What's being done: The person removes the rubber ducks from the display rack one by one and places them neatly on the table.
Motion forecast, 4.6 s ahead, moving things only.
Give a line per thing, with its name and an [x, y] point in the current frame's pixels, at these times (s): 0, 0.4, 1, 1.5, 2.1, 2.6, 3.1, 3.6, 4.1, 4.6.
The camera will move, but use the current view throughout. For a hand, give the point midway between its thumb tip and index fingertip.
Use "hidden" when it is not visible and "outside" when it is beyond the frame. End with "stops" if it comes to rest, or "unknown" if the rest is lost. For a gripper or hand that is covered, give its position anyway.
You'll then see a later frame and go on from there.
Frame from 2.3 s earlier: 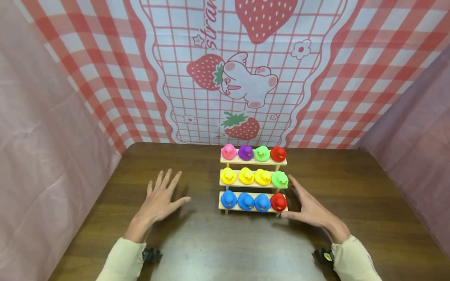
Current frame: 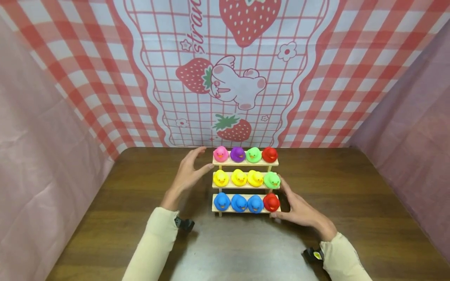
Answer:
pink rubber duck: [221, 154] [221, 154] [221, 154] [222, 154] [213, 151] [201, 154] [194, 162] [193, 168] [193, 172] [195, 175]
left hand: [214, 156] [220, 153] [226, 152] [227, 152] [219, 151] [207, 153] [199, 161] [199, 168] [199, 172] [200, 175]

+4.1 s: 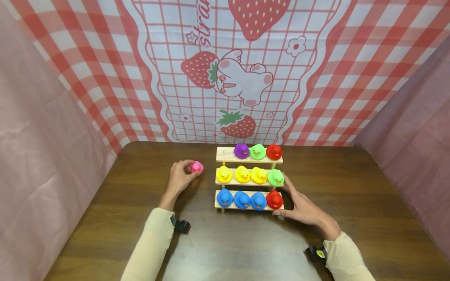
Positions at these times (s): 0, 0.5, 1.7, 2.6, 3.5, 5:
left hand: [202, 167] [203, 171] [202, 166] [222, 151] [243, 147] [250, 150]

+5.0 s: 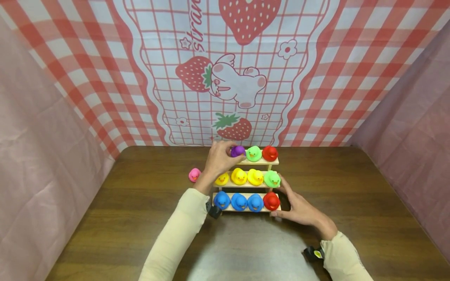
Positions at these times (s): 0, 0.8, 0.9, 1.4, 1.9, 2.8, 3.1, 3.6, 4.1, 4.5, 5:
purple rubber duck: [238, 152] [236, 152] [235, 152] [225, 149] [209, 148] [184, 159] [182, 164] [182, 170] [181, 174] stops
left hand: [246, 152] [243, 152] [242, 153] [231, 149] [215, 148] [189, 159] [188, 164] [187, 170] stops

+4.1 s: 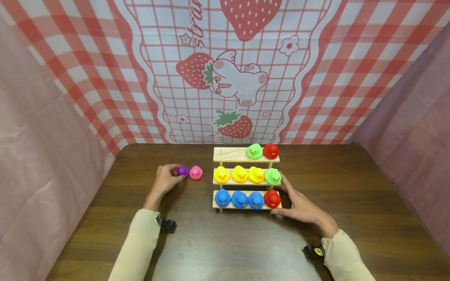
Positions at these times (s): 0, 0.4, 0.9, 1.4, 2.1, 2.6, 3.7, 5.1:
left hand: [188, 171] [188, 172] [188, 169] [197, 158] [217, 146] [234, 143] [257, 148] [259, 150]

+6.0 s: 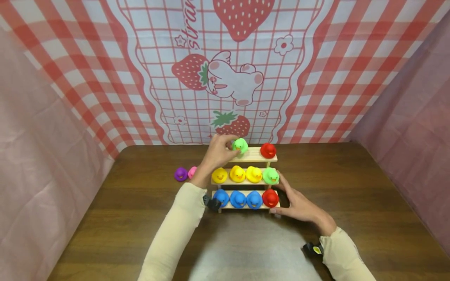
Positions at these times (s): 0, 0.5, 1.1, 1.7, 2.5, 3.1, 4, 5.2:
green rubber duck: [240, 146] [223, 144] [201, 146] [178, 151] [167, 167] [166, 173] stops
left hand: [244, 145] [227, 144] [205, 145] [182, 152] [170, 167] [170, 172] [170, 174] [205, 152]

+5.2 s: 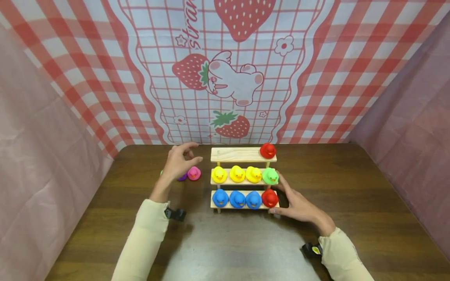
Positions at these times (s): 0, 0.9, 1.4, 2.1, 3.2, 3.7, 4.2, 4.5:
red rubber duck: [268, 151] [268, 151] [268, 151] [268, 151] [268, 150] [265, 147] [252, 142] [242, 142]
left hand: [204, 151] [242, 144] [259, 145] [271, 147] [274, 148] [271, 145] [257, 141] [245, 141]

